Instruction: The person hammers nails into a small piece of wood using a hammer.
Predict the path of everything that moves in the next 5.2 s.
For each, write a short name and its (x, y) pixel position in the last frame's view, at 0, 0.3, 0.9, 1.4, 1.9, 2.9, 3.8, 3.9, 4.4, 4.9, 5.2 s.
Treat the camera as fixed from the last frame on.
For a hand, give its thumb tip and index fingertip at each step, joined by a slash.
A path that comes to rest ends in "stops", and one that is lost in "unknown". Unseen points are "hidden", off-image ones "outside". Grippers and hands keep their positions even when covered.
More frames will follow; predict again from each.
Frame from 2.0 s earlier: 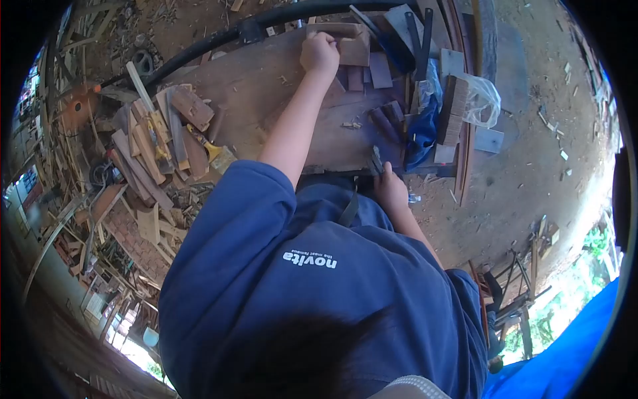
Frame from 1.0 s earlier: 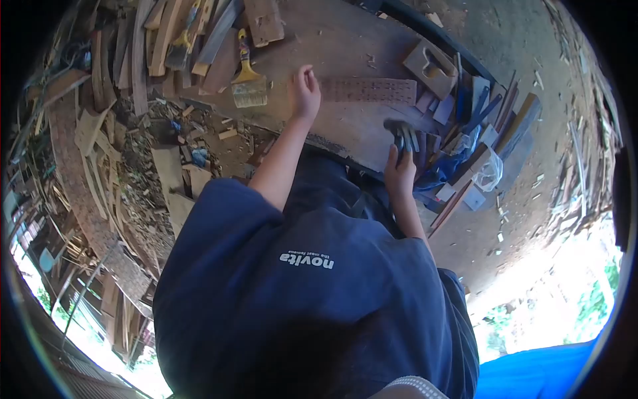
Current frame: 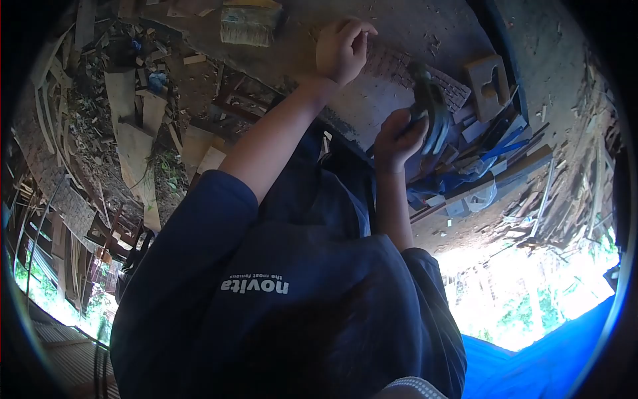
claw hammer: (428, 102) (435, 101) (419, 94) (439, 123) (434, 119) (447, 129) (422, 101) (426, 104) (422, 92) stops
left hand: (364, 30)/(372, 33) (364, 31)/(372, 33) (370, 30)/(372, 29) (392, 68)/(389, 58) (401, 69)/(393, 65) (405, 69)/(394, 69) (399, 69)/(394, 69) stops
right hand: (398, 107)/(411, 94) (404, 104)/(410, 99) (405, 103)/(414, 94) (418, 132)/(426, 124) (410, 129)/(418, 123) (424, 135)/(423, 136) (406, 111)/(416, 100) stops

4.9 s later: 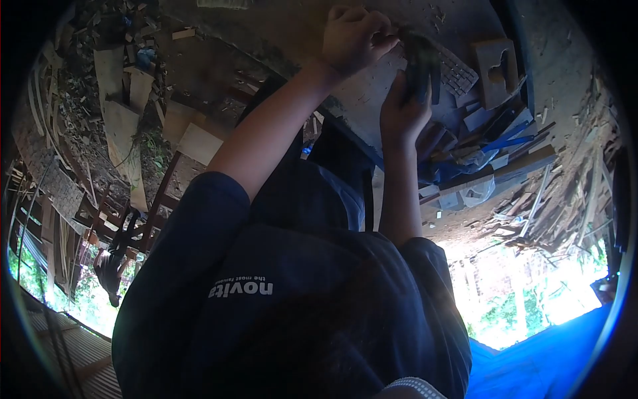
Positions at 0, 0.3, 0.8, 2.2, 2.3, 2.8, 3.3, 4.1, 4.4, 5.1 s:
claw hammer: (421, 64) (419, 66) (443, 98) (399, 130) (400, 129) (404, 128) (407, 130) (426, 91) (418, 67) (416, 70)
left hand: (400, 37)/(389, 31) (395, 38)/(388, 32) (399, 40)/(390, 34) (511, 86)/(513, 86) (515, 84)/(519, 84) (407, 35)/(401, 31) (396, 29)/(394, 25) (394, 38)/(400, 30) (391, 38)/(394, 20) (392, 38)/(391, 16)
right hand: (403, 75)/(415, 64) (401, 78)/(415, 68) (408, 102)/(426, 92) (393, 143)/(403, 142) (393, 142)/(403, 141) (391, 138)/(402, 136) (394, 136)/(402, 134) (406, 99)/(416, 89) (396, 80)/(406, 77) (393, 82)/(403, 82)

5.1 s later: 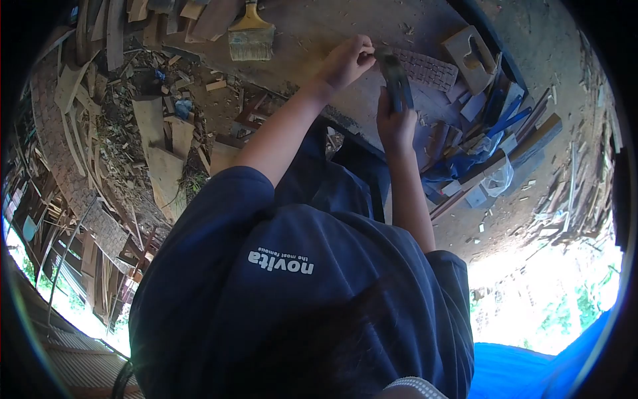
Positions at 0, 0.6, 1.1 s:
claw hammer: (395, 78) (389, 74) (443, 130)
left hand: (375, 61)/(368, 45) (375, 61)/(369, 45) (409, 51)/(411, 46)
right hand: (381, 91)/(389, 90) (381, 89)/(389, 81) (428, 130)/(424, 136)

